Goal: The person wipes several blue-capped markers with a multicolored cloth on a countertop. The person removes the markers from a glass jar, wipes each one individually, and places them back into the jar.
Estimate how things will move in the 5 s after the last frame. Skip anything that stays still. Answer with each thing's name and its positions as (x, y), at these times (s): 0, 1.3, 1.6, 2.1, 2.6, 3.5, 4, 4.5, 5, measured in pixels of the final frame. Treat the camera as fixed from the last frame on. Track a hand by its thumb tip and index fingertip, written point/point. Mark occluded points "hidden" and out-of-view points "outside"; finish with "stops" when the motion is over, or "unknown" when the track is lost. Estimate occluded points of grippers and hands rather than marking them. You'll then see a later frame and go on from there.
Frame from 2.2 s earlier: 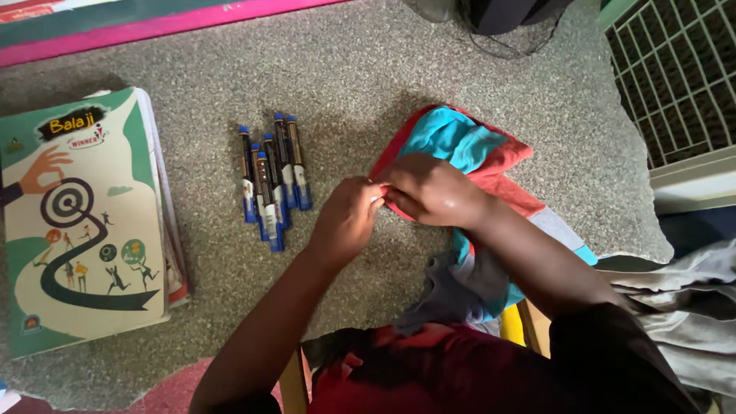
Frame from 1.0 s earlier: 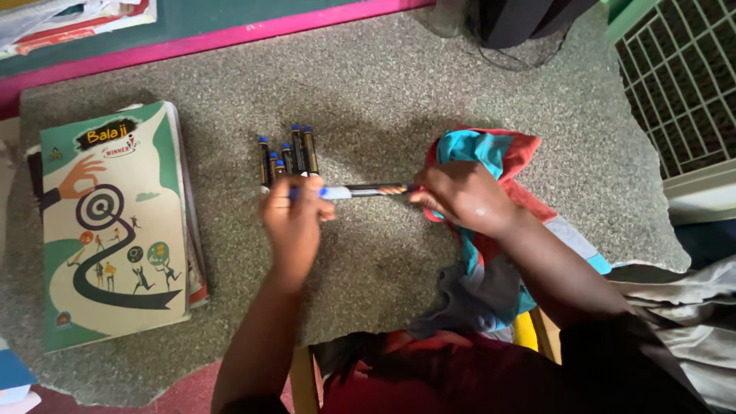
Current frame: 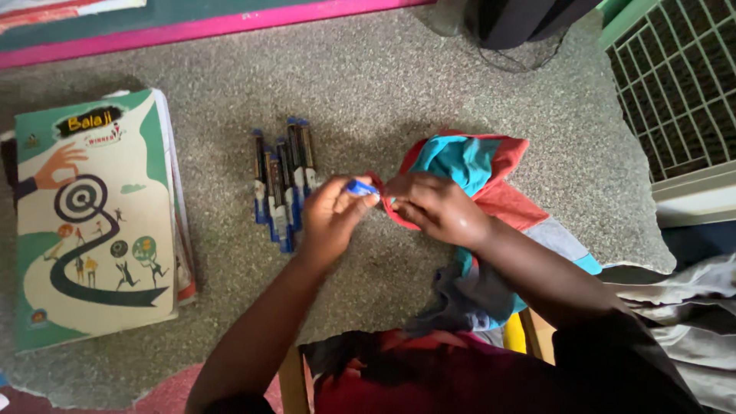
multicolored cloth: (489, 205) (478, 242) (477, 241) (477, 239) (480, 231) (479, 237) (486, 226) (467, 248) (473, 249)
blue-capped marker: (370, 191) (399, 167) (391, 156) (380, 198) (380, 187) (379, 188) (376, 177) (375, 194) (354, 189)
left hand: (370, 200)/(365, 182) (389, 207)/(388, 199) (382, 203)/(379, 177) (380, 207)/(380, 189) (349, 191)/(350, 178) (349, 194)/(346, 176) (346, 193)/(342, 175) (376, 204)/(367, 185) (325, 183)/(314, 165)
right hand: (399, 210)/(390, 193) (436, 168)/(426, 143) (436, 178)/(447, 167) (426, 202)/(412, 183) (444, 197)/(433, 179) (440, 187)/(422, 182) (491, 132)/(472, 117) (407, 216)/(384, 200) (405, 218)/(392, 194)

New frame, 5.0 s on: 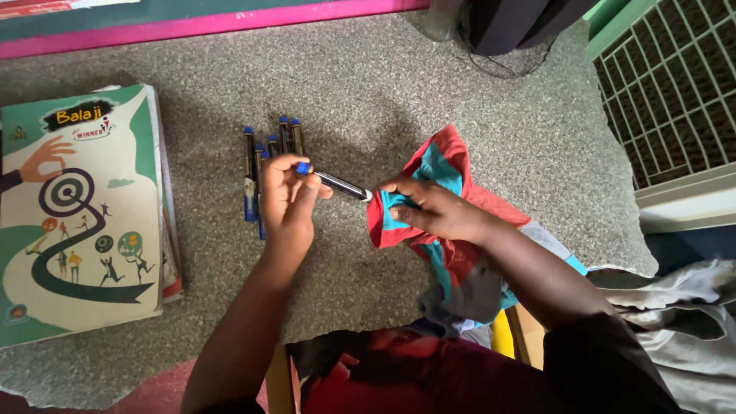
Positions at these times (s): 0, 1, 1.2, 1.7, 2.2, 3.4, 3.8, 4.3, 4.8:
multicolored cloth: (460, 247) (477, 213) (475, 212) (462, 236) (461, 249) (459, 236) (462, 237) (462, 241) (457, 235)
blue-capped marker: (343, 185) (356, 193) (338, 185) (338, 188) (407, 222) (396, 188) (398, 187) (386, 210) (391, 206)
left hand: (314, 179)/(303, 161) (339, 193)/(329, 176) (300, 180)/(292, 165) (286, 167)/(288, 155) (387, 212)/(371, 189) (385, 215)/(375, 212) (376, 210)/(366, 214) stops
right hand: (393, 215)/(381, 192) (382, 227)/(373, 192) (382, 223)/(380, 196) (433, 165)/(422, 160) (400, 186)/(396, 160) (423, 168)/(414, 169) (440, 179)/(414, 141) (425, 212)/(400, 186) (433, 206)/(416, 194)

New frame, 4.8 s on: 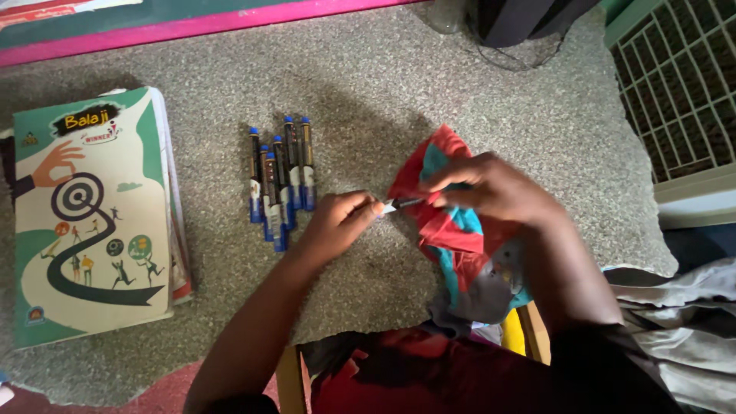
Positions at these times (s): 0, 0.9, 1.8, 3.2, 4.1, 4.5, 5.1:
multicolored cloth: (466, 236) (464, 242) (467, 246) (471, 244) (477, 233) (463, 254) (468, 258)
blue-capped marker: (398, 205) (393, 215) (395, 226) (401, 221) (393, 192) (377, 217) hidden
left hand: (379, 210)/(371, 216) (404, 227)/(389, 216) (402, 236)/(389, 224) (399, 229)/(388, 216) (375, 211)/(364, 198) (389, 230)/(379, 215) (402, 250)/(392, 234)
right hand: (441, 205)/(423, 194) (427, 222)/(414, 211) (427, 235)/(416, 219) (437, 227)/(419, 210) (471, 188)/(456, 178) (435, 224)/(402, 198) (425, 246)/(410, 225)

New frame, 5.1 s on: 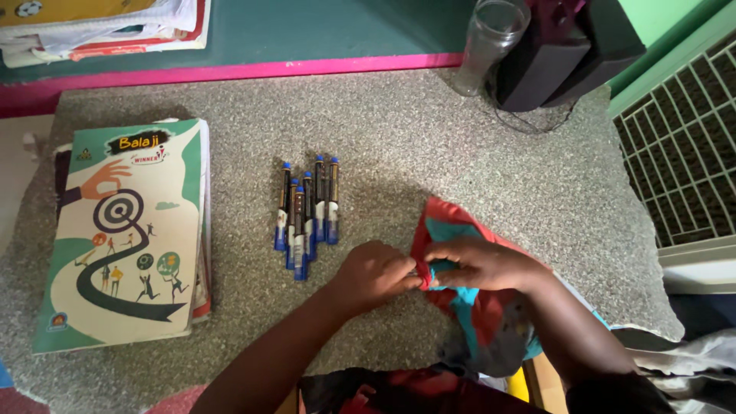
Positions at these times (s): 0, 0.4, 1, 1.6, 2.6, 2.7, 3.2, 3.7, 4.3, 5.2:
multicolored cloth: (481, 299) (480, 303) (489, 283) (481, 292) (503, 261) (504, 262) (503, 263) (497, 260) (496, 260) (480, 288)
blue-capped marker: hidden hidden (370, 207) (389, 229) (388, 237) (387, 238) (387, 236) (394, 255) (391, 259) (417, 231)
left hand: (418, 286)/(409, 270) (412, 274)/(408, 261) (340, 211)/(337, 201) (387, 238)/(390, 223) (396, 245)/(399, 228) (395, 248)/(398, 230) (392, 251)/(398, 233) (397, 250)/(404, 236) (393, 248)/(404, 236) (420, 267)/(418, 236)
right hand: (440, 284)/(425, 264) (441, 284)/(424, 258) (466, 217)/(459, 217) (419, 246)/(408, 230) (409, 270)/(399, 240) (410, 267)/(402, 240) (407, 265)/(400, 235) (406, 265)/(402, 227) (408, 264)/(404, 230) (436, 212)/(428, 198)

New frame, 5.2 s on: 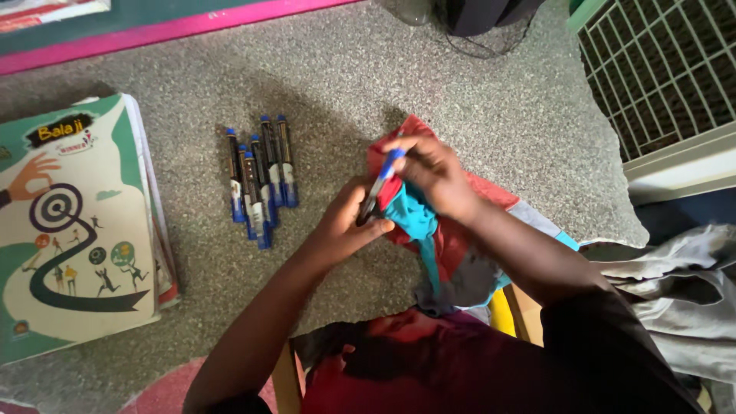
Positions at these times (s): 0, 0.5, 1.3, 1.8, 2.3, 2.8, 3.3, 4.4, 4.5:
multicolored cloth: (451, 236) (454, 221) (442, 209) (447, 206) (442, 215) (441, 228) (450, 224) (457, 199) (460, 210)
blue-capped marker: (379, 186) (398, 105) outside stops
blue-capped marker: (286, 161) (286, 161) (286, 161) (286, 161) (286, 161) (300, 148) (418, 114) (404, 111) (404, 116)
left hand: (388, 224)/(382, 191) (378, 228)/(392, 204) (373, 222)/(381, 215) (377, 217)/(380, 209) (353, 183)/(353, 173) (300, 175)/(297, 165) (385, 146)/(391, 136) (376, 138)/(387, 120) (376, 133)/(385, 126)

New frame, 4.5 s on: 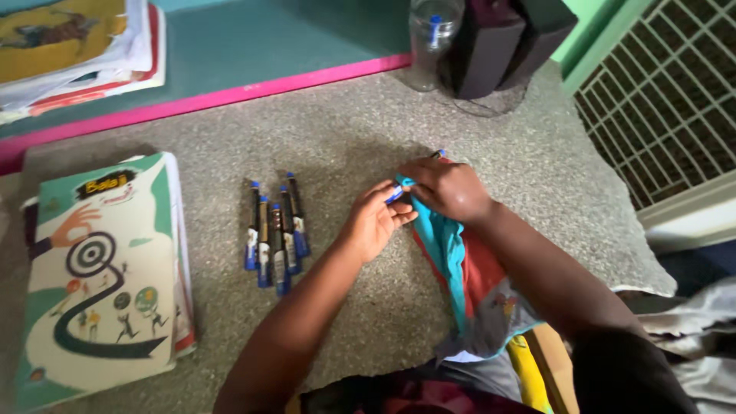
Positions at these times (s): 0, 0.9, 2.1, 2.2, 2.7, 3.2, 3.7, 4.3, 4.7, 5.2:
multicolored cloth: (471, 262) (467, 288) (477, 291) (480, 278) (478, 271) (467, 280) (466, 285) (473, 271) (475, 267) (465, 281)
blue-capped marker: (414, 176) (391, 171) (412, 190) (412, 204) (410, 200) (417, 205) (422, 197) (409, 200) (408, 204) (414, 190)
left hand: (389, 192)/(397, 185) (386, 197)/(393, 196) (403, 234)/(388, 232) (401, 233)/(390, 229) (402, 236)/(386, 220) (394, 229)/(380, 218) (384, 226)/(381, 221) (400, 234)/(386, 235) stops
right hand: (412, 191)/(402, 168) (405, 213)/(395, 186) (416, 228)/(404, 214) (429, 197)/(419, 184) (428, 191)/(427, 182) (416, 235)/(395, 217) (416, 220)/(408, 203) (430, 205)/(427, 167) (418, 219)/(416, 163) (402, 261)/(391, 207)

